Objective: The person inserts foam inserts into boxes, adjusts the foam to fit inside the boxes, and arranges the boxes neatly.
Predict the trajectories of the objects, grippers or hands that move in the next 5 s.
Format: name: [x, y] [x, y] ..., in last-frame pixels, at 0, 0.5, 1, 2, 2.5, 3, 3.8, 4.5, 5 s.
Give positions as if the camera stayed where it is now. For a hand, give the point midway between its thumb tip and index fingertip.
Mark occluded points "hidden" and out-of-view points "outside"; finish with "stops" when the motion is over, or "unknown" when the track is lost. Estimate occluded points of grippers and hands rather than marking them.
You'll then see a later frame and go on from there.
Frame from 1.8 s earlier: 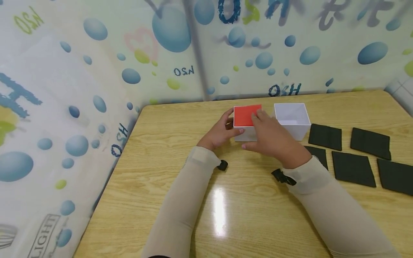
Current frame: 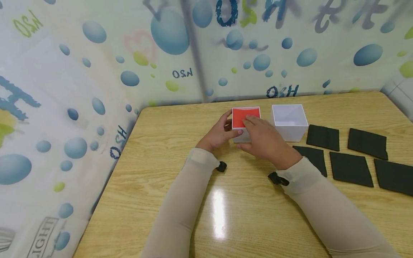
left hand: [235, 119] [235, 119] [235, 119] [235, 119] [235, 119] [230, 115] [249, 103] [291, 110] [290, 113]

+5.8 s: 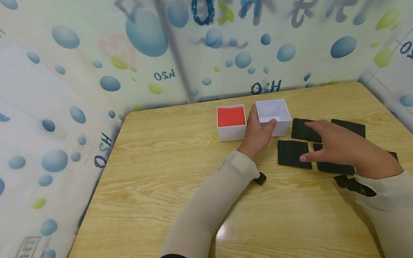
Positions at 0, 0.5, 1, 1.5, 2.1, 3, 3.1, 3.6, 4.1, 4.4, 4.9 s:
black foam insert: [294, 154] [294, 154] [294, 154] [293, 154] [292, 154] [294, 147] [295, 145] [302, 137] [302, 118] [296, 109] [276, 104]
right hand: [301, 141] [300, 152] [297, 156] [298, 156] [299, 156] [299, 146] [300, 144] [309, 135] [311, 119] [305, 111] [285, 104]

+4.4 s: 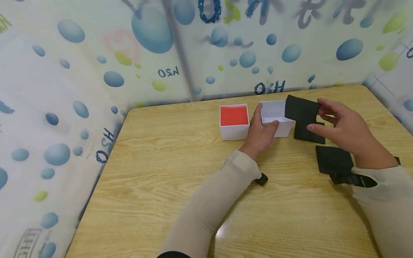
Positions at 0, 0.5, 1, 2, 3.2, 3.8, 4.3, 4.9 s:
black foam insert: [302, 110] [283, 104] [279, 108] [277, 108] [275, 108] [275, 109] [275, 109] [271, 114]
right hand: [309, 112] [290, 105] [286, 108] [285, 108] [273, 119] [272, 121] [267, 122] [274, 120]

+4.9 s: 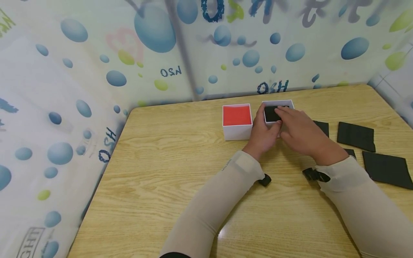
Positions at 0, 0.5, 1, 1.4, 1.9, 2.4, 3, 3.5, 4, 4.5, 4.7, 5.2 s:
black foam insert: [322, 128] [322, 128] [322, 128] [313, 131] [312, 132] [312, 132] [311, 131] [311, 126] [316, 104] [293, 108] [287, 109] [280, 112]
right hand: [277, 120] [303, 108] [313, 123] [314, 131] [315, 132] [317, 133] [316, 132] [316, 125] [320, 104] [294, 109] [289, 111] [283, 115]

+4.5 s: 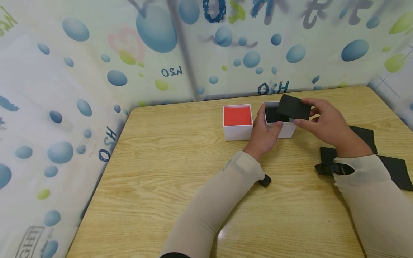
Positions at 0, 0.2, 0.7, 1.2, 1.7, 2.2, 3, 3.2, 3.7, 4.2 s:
black foam insert: [294, 108] [288, 109] [282, 113] [282, 112] [281, 112] stops
right hand: [295, 110] [289, 112] [284, 116] [284, 114] [283, 114] [281, 114] [277, 121] [277, 123] [278, 123] [292, 112]

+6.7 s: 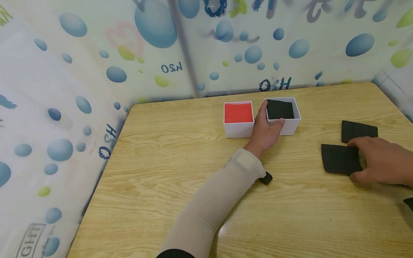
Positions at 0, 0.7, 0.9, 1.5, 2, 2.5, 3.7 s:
black foam insert: [341, 159] [337, 148] [335, 141] [313, 118] [294, 107] [285, 107] [277, 109]
right hand: [349, 161] [342, 147] [340, 140] [320, 117] [302, 105] [294, 105] [279, 115]

